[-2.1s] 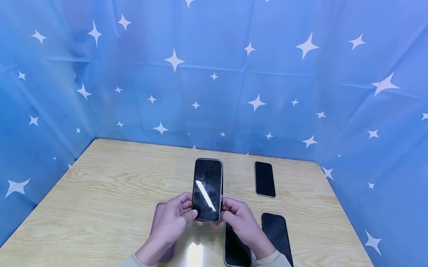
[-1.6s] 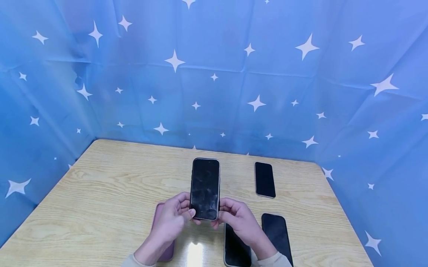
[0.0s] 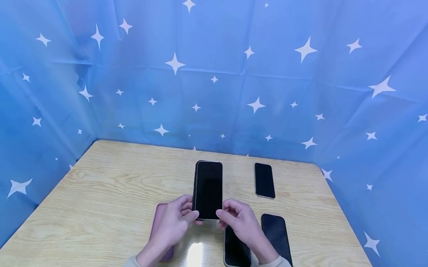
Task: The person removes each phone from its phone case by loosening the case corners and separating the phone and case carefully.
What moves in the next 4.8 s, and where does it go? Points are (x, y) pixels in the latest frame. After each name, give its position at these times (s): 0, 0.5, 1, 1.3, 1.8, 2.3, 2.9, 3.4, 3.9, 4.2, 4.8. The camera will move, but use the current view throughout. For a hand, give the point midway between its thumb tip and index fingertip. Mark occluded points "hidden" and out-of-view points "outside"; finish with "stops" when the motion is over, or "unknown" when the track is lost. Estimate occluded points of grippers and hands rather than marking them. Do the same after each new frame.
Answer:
black smartphone: (209, 191) (214, 189) (219, 187) (222, 187) (227, 186) (233, 184) (239, 180) (243, 178) stops
black phone case: (206, 191) (199, 190) (199, 193) (198, 197) (197, 205) (194, 211) (196, 217) (195, 219) (195, 219) stops
left hand: (205, 207) (203, 207) (199, 211) (197, 214) (194, 223) (192, 228) (192, 235) (190, 235) (190, 236) (190, 237) (191, 239)
right hand: (223, 214) (229, 211) (234, 208) (237, 207) (241, 207) (246, 204) (252, 200) (256, 195) (256, 191) (254, 190) (252, 188)

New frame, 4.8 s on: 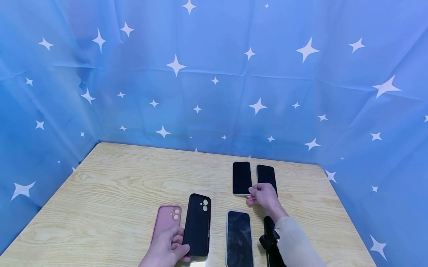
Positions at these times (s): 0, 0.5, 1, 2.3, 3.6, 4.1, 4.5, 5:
black phone case: (197, 225) (198, 228) (197, 231) (202, 241) stops
left hand: (192, 242) (194, 246) (194, 246) (196, 250) unknown
right hand: (255, 190) (254, 196) (252, 200) (253, 195) (261, 209) (260, 216) (259, 217) (257, 222)

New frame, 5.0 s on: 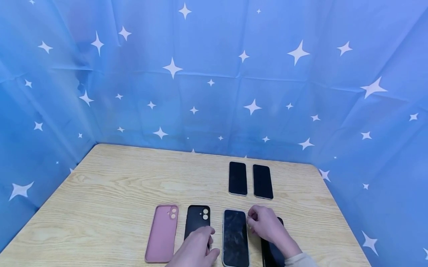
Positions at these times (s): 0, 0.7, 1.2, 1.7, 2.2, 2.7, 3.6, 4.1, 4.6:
black smartphone: (235, 238) (235, 238) (235, 237) (234, 234) (230, 222) (224, 209) (213, 209) stops
light blue phone case: (235, 238) (235, 238) (235, 237) (234, 234) (230, 222) (224, 209) (213, 209) stops
left hand: (223, 242) (225, 241) (224, 240) (221, 235) (219, 231) (216, 222) (208, 226) stops
right hand: (252, 220) (254, 225) (254, 227) (251, 220) (250, 208) (246, 197) (237, 194) (234, 188) (233, 186)

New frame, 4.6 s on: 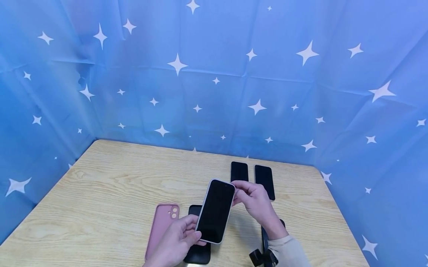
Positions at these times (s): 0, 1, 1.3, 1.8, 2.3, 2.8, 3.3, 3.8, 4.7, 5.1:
black smartphone: (216, 211) (216, 211) (215, 209) (210, 201) (207, 194) (206, 190) stops
light blue phone case: (216, 211) (216, 211) (215, 209) (210, 201) (207, 194) (206, 190) stops
left hand: (210, 229) (210, 228) (210, 227) (207, 217) (204, 210) (204, 208) stops
right hand: (237, 188) (237, 187) (236, 185) (230, 194) (223, 208) (221, 213) (221, 211) stops

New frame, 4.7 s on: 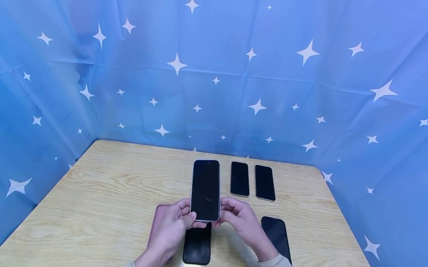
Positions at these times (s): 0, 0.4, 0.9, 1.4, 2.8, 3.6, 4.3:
black smartphone: (205, 191) (204, 190) (208, 194) (209, 195) (215, 193) (227, 185) (230, 176)
light blue phone case: (205, 191) (204, 190) (206, 194) (207, 194) (199, 193) (202, 194) (193, 194)
left hand: (203, 207) (202, 206) (204, 210) (207, 212) (206, 211) (200, 212) (191, 213)
right hand: (221, 210) (222, 210) (225, 217) (222, 216) (229, 214) (241, 206) (244, 194)

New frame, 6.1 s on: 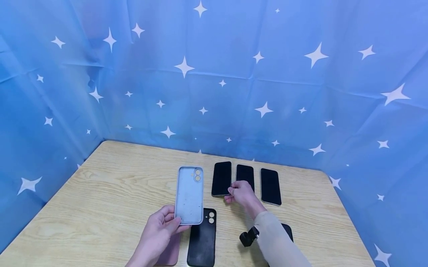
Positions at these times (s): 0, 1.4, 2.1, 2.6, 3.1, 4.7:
light blue phone case: (189, 195) (190, 197) (201, 204) (211, 210) (224, 220) (238, 240)
left hand: (187, 215) (188, 216) (197, 222) (209, 229) (223, 240) (235, 262)
right hand: (235, 188) (235, 194) (241, 194) (250, 195) (260, 195) (264, 202)

